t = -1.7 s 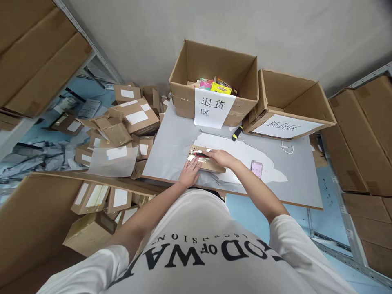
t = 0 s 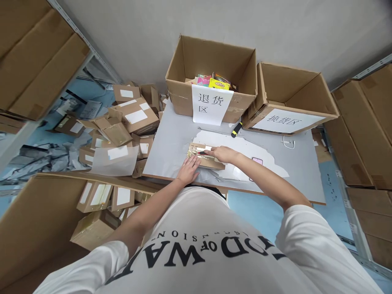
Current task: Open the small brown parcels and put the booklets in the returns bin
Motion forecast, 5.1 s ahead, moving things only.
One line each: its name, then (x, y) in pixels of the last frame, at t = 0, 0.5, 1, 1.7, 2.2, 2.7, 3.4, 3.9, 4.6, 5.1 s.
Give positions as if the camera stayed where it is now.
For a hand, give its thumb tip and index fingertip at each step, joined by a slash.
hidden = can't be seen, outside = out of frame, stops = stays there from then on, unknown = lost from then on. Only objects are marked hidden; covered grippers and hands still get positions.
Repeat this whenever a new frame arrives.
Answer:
red and black utility knife: (210, 153) (236, 158) (241, 161) (236, 168) (234, 169) (235, 169) (236, 173) (233, 182) (240, 181) (240, 168)
left hand: (198, 173)/(201, 161) (198, 171)/(201, 160) (199, 172)/(201, 160) (207, 168)/(207, 143) stops
right hand: (216, 155)/(205, 153) (247, 160)/(232, 157) (256, 166)/(242, 160) (239, 172)/(239, 166) (238, 173)/(238, 166) (238, 173)/(238, 166) (239, 177)/(237, 170) (237, 186)/(235, 178) (244, 186)/(242, 179) (233, 177)/(243, 168)

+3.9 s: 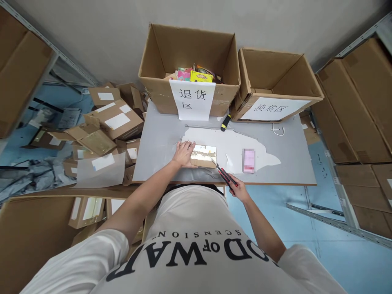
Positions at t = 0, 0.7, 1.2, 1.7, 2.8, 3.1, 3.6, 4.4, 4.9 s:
small brown parcel with shiny tape: (199, 155) (199, 155) (199, 155) (196, 154) (196, 153) (196, 152) (196, 153) (193, 149) (197, 149)
red and black utility knife: (226, 177) (232, 176) (231, 163) (222, 155) (208, 127) (211, 137) (210, 149) (191, 132) (224, 148)
left hand: (197, 166)/(196, 143) (197, 168)/(195, 143) (197, 166)/(195, 142) (169, 138)/(177, 140) (177, 165)/(185, 167) (176, 153)/(184, 155) (175, 142)/(191, 146) (179, 157)/(190, 152) (193, 158)/(186, 134)
right hand: (229, 181)/(227, 173) (236, 180)/(235, 172) (225, 173)/(234, 162) (222, 158)/(223, 156) (210, 129)/(211, 129) (212, 140)/(213, 139) (211, 151)/(211, 149) (194, 135)/(194, 133) (226, 154)/(227, 149)

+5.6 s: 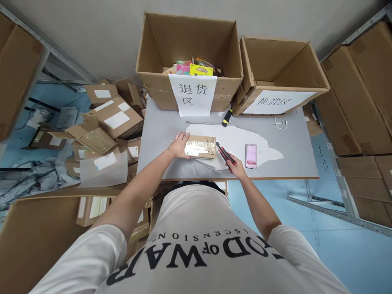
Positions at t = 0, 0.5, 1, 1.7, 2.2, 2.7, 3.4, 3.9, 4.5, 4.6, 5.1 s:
red and black utility knife: (225, 155) (224, 155) (226, 163) (226, 154) (221, 156) (214, 156) stops
left hand: (190, 159)/(191, 134) (191, 157)/(190, 134) (192, 156)/(190, 133) (193, 158)/(188, 134) (191, 159)/(185, 142) (191, 163)/(191, 149) (190, 167)/(190, 149) (190, 166)/(190, 149) (179, 158)/(180, 138) (179, 158)/(180, 138) (175, 154)/(182, 142)
right hand: (227, 160)/(226, 153) (228, 161)/(226, 155) (230, 167)/(228, 161) (224, 160)/(227, 154) (223, 148)/(227, 138) (201, 145)/(198, 134) (203, 134)/(201, 132) (204, 129)/(205, 125) (198, 154)/(200, 147) (199, 154)/(200, 149) (202, 163)/(197, 156)

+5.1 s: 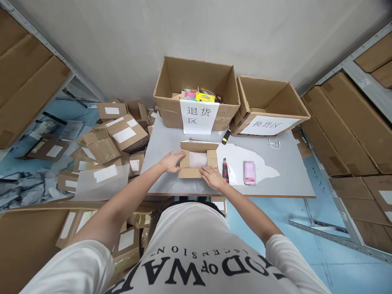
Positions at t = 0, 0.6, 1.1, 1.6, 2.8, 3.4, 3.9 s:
small brown parcel with shiny tape: (198, 160) (198, 158) (196, 161) (196, 159) (193, 151) (193, 150) (194, 157)
white foam wrapping sheet: (198, 159) (198, 159) (198, 159) (198, 159) (192, 160) (189, 161) (193, 162)
left hand: (179, 167)/(186, 156) (196, 168)/(194, 166) (192, 172)/(184, 153) (193, 178)/(180, 152) (193, 176)/(181, 152) stops
right hand: (204, 177)/(200, 170) (203, 161)/(202, 164) (208, 166)/(214, 154) (214, 167)/(220, 157) (196, 162)/(191, 163) (195, 166)/(190, 166) (200, 159)/(198, 160)

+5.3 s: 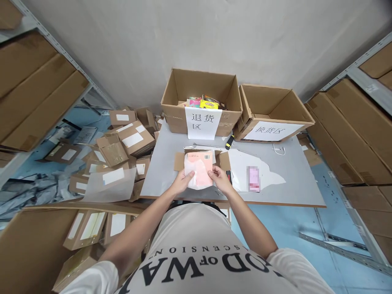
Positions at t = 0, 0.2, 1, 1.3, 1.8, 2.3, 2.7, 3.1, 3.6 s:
pink booklet: (200, 167) (200, 166) (211, 161) (209, 161) (207, 166) (207, 168) (208, 170) (208, 171) (210, 162)
white foam wrapping sheet: (197, 175) (181, 164) (128, 179) (124, 180) stops
left hand: (195, 172)/(197, 169) (182, 166)/(185, 167) (154, 157)/(147, 155) (200, 168)/(199, 162) (197, 169)/(198, 167) (198, 169)/(194, 158) (198, 170)/(194, 161) (198, 171)/(194, 163) (200, 165)/(196, 161)
right hand: (208, 171)/(207, 170) (209, 169)/(209, 171) (219, 164)/(218, 164) (217, 166)/(216, 163) (217, 168)/(214, 167) (219, 170)/(220, 159) (218, 172)/(217, 166) (219, 173)/(217, 167) (220, 169)/(217, 162)

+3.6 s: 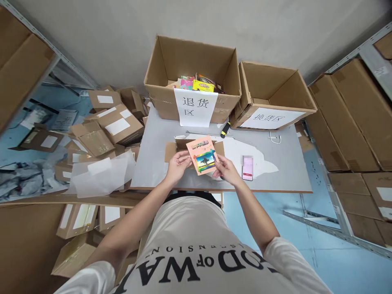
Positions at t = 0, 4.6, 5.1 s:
left hand: (192, 159)/(189, 153) (56, 286)/(74, 266) outside/(98, 283)
right hand: (214, 163)/(211, 154) (108, 205)/(96, 198) (106, 236)/(96, 237)

